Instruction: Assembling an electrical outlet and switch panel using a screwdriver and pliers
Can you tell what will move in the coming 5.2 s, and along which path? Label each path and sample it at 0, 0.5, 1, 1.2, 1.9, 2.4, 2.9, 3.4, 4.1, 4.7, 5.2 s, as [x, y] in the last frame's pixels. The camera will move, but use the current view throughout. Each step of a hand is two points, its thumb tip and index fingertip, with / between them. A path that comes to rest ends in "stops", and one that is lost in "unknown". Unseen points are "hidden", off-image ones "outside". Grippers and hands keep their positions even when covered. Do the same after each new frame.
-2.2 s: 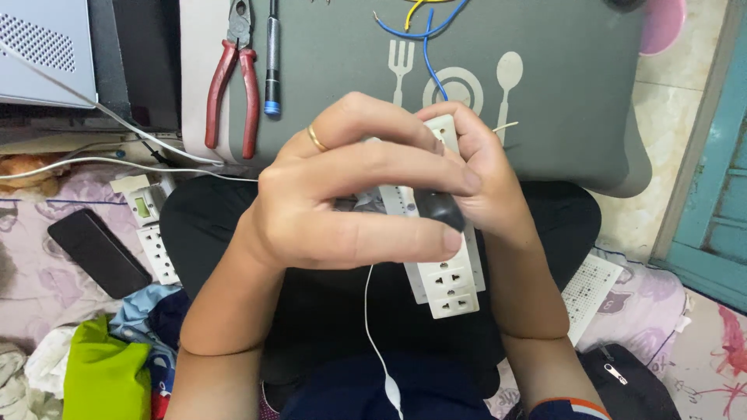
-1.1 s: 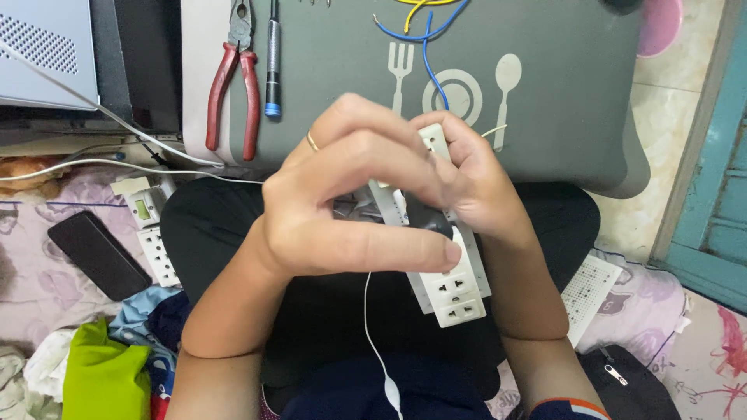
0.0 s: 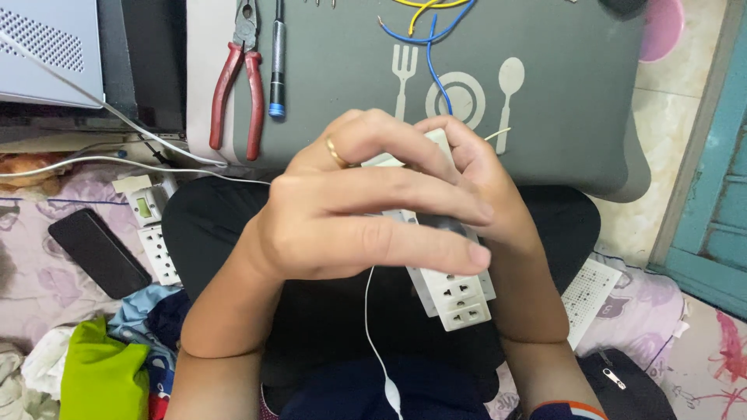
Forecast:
white outlet and switch panel: [437, 229] [435, 225] [433, 223] [433, 223] [432, 223] [432, 221] [436, 219] [411, 222] [414, 219] [412, 218] [415, 210]
black-handled screwdriver: [441, 222] [431, 215] [440, 215] [438, 216] [440, 214] [431, 207] [429, 216] [377, 230] [396, 230] [398, 223] [402, 204]
left hand: [442, 224]/[486, 246] [462, 210]/[481, 232] [431, 211]/[482, 230] [467, 216]/[480, 240] [435, 217]/[483, 233] [452, 216]/[478, 233] [448, 191]/[479, 233] [369, 321]/[396, 275] outside/[364, 354] [434, 397]/[395, 340] [424, 317]/[399, 293]
right hand: [410, 156]/[405, 148] [419, 158]/[410, 140] [415, 152]/[411, 138] [427, 146]/[412, 137] [414, 150]/[410, 142] [425, 152]/[417, 135] [434, 146]/[422, 127] [417, 163]/[415, 131] [437, 200]/[439, 142] [427, 186]/[424, 140] [429, 161]/[427, 128]

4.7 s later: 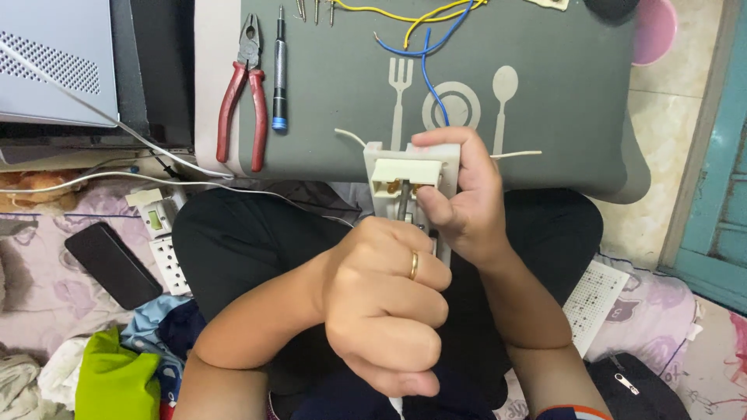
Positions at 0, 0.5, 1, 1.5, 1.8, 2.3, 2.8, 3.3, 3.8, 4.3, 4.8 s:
white outlet and switch panel: [411, 222] [414, 214] [418, 208] [419, 212] [424, 211] [487, 163] [581, 133] [594, 139] [517, 157] [433, 180] [441, 182]
black-handled screwdriver: [398, 228] [401, 209] [383, 222] [375, 241] [370, 246] [341, 76] [383, 57] [362, 106] stops
cream fuse cover: [549, 3] [549, 3] [549, 3] [549, 3] [549, 3] [549, 3] [549, 3] [548, 14] [441, 56] [429, 84] [475, 114]
left hand: [429, 389]/[394, 338] [418, 312]/[397, 293] [386, 255]/[398, 255] [389, 260]/[406, 259] [389, 275]/[410, 267] [361, 69]/[357, 45] [403, 72]/[418, 51] [509, 27]/[520, 14] [425, 51]/[427, 55] [408, 98]/[396, 105] [458, 119]/[438, 129]
right hand: [423, 190]/[421, 147] [425, 166]/[424, 135] [425, 155]/[428, 124] [420, 155]/[424, 126] [421, 155]/[421, 128] [539, 88]/[518, 65] [678, 68]/[635, 60] [699, 70]/[653, 55] [574, 85]/[545, 76] [470, 113]/[446, 100] [497, 102]/[466, 81]

